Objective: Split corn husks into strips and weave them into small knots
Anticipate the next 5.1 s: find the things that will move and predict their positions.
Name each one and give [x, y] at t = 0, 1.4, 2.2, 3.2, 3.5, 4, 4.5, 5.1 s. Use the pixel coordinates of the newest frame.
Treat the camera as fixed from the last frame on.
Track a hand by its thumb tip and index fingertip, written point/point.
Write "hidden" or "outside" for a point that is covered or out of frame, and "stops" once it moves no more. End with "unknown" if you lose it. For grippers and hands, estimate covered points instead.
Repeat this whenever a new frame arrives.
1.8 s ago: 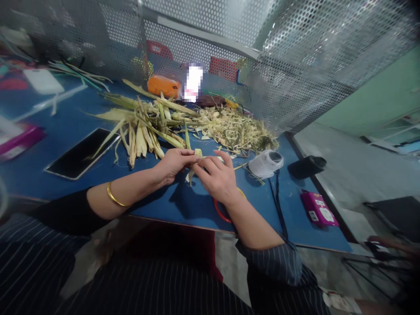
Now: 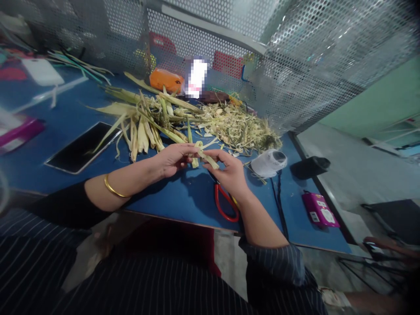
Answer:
woven corn husk knot: [200, 153] [204, 159] [204, 160] [203, 163] [203, 164] [204, 161] [203, 170] [209, 169]
left hand: [203, 151]/[197, 151] [205, 161]/[201, 154] [204, 163]/[202, 156] [203, 169]/[204, 161] [201, 169]/[201, 160] [203, 169]/[205, 163] [204, 171]/[203, 176] [213, 180]/[205, 181]
right hand: [206, 164]/[204, 155] [210, 160]/[208, 160] [211, 159]/[208, 159] [209, 162]/[207, 156] [208, 165]/[204, 157] [208, 160]/[210, 161] [206, 161]/[208, 164] [208, 153]/[209, 161]

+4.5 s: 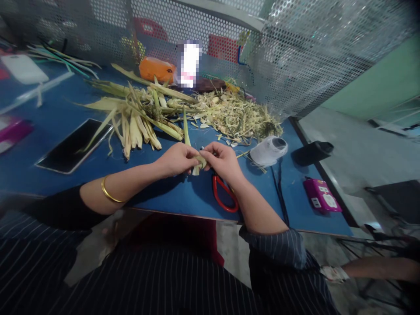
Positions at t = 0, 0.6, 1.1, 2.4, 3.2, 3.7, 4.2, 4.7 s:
woven corn husk knot: [199, 163] [205, 161] [205, 160] [195, 143] [195, 141] [197, 144] [197, 153] [201, 161]
left hand: [200, 163]/[200, 168] [210, 172]/[202, 173] [212, 166]/[201, 171] [200, 143]/[198, 148] [203, 140]/[200, 147] [205, 147]/[198, 150] [205, 155]/[202, 161] [210, 165]/[203, 171]
right hand: [202, 152]/[204, 156] [203, 145]/[205, 153] [215, 137]/[212, 145] [194, 158]/[187, 151] [196, 157]/[194, 152] [198, 152]/[203, 163] [208, 145]/[206, 146] [203, 147]/[209, 154]

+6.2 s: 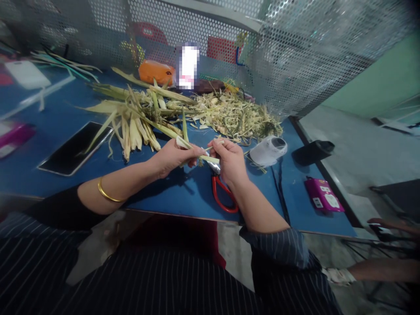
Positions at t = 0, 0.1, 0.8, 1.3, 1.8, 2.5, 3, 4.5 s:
woven corn husk knot: [199, 156] [199, 152] [195, 138] [195, 141] [199, 150] [198, 148] [200, 148] [200, 154]
left hand: [207, 152]/[203, 157] [206, 148]/[203, 151] [202, 145]/[196, 136] [200, 145]/[198, 136] [202, 148]/[203, 149] [206, 149]/[199, 153] [202, 149]/[196, 155] [206, 151]/[202, 162]
right hand: [214, 138]/[211, 145] [221, 135]/[218, 138] [197, 151]/[197, 166] [194, 156]/[195, 171] [205, 146]/[206, 150] [203, 150]/[202, 154] [206, 150]/[206, 155] [217, 137]/[213, 139]

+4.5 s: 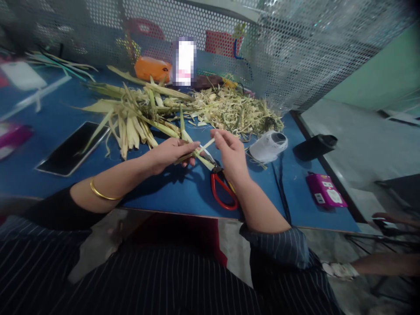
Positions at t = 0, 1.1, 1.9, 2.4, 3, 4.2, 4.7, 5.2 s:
woven corn husk knot: [198, 151] [193, 141] [200, 139] [198, 142] [200, 144] [193, 141] [194, 141] [191, 144]
left hand: [203, 148]/[200, 159] [195, 137]/[195, 141] [187, 135]/[191, 134] [192, 132]/[191, 137] [196, 136]/[196, 146] [198, 143]/[198, 134] [198, 142]/[199, 136] [197, 143]/[197, 139]
right hand: [214, 133]/[211, 136] [221, 129]/[215, 142] [212, 138]/[213, 141] [211, 140]/[211, 142] [206, 139]/[207, 143] [195, 149]/[199, 159] [195, 149]/[201, 160] [192, 155]/[195, 164]

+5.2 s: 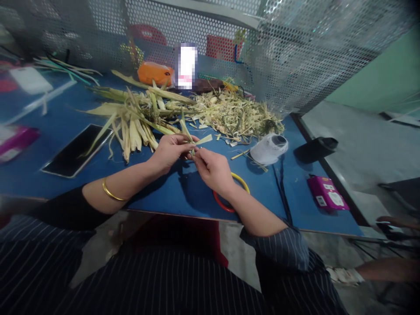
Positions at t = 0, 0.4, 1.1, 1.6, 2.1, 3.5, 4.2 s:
woven corn husk knot: [193, 146] [196, 154] [191, 146] [180, 141] hidden [180, 140] [180, 140]
yellowish corn husk strip: [240, 154] [240, 154] [236, 152] [243, 131] [206, 140] [203, 149] [209, 147]
left hand: [198, 146]/[198, 141] [202, 157]/[202, 158] [197, 146]/[197, 146] [182, 135]/[181, 132] [208, 145]/[206, 146] [205, 150]/[199, 150] [209, 157]/[203, 154]
right hand: [193, 158]/[196, 166] [199, 151]/[201, 150] [240, 152]/[236, 154] [246, 129]/[249, 123] [206, 136]/[208, 131] [202, 143]/[209, 149] [206, 140]/[211, 146]

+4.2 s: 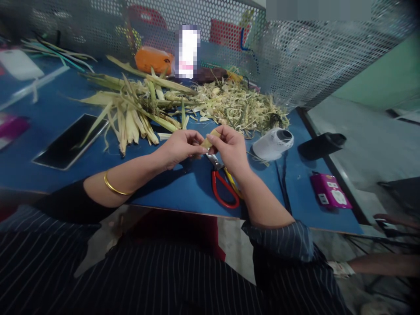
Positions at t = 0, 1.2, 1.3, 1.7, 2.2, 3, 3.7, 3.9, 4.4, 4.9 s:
yellowish corn husk strip: [209, 141] [214, 133] [215, 132] [213, 133] [197, 129] [205, 123] [198, 125] [198, 128] [199, 123] [199, 127]
left hand: [209, 151]/[203, 148] [211, 137]/[199, 152] [209, 131]/[203, 152] [205, 127]/[207, 149] [201, 129]/[201, 135] [205, 126]/[196, 118] [204, 130]/[201, 137] [206, 130]/[197, 129] [201, 130]/[191, 117] [205, 132]/[202, 131]
right hand: [206, 133]/[211, 140] [225, 123]/[223, 128] [228, 123]/[225, 127] [222, 136]/[215, 133] [196, 154]/[193, 150] [213, 136]/[210, 140] [207, 141]/[206, 135] [207, 146]/[203, 130] [209, 140]/[203, 137] [203, 145]/[199, 141]

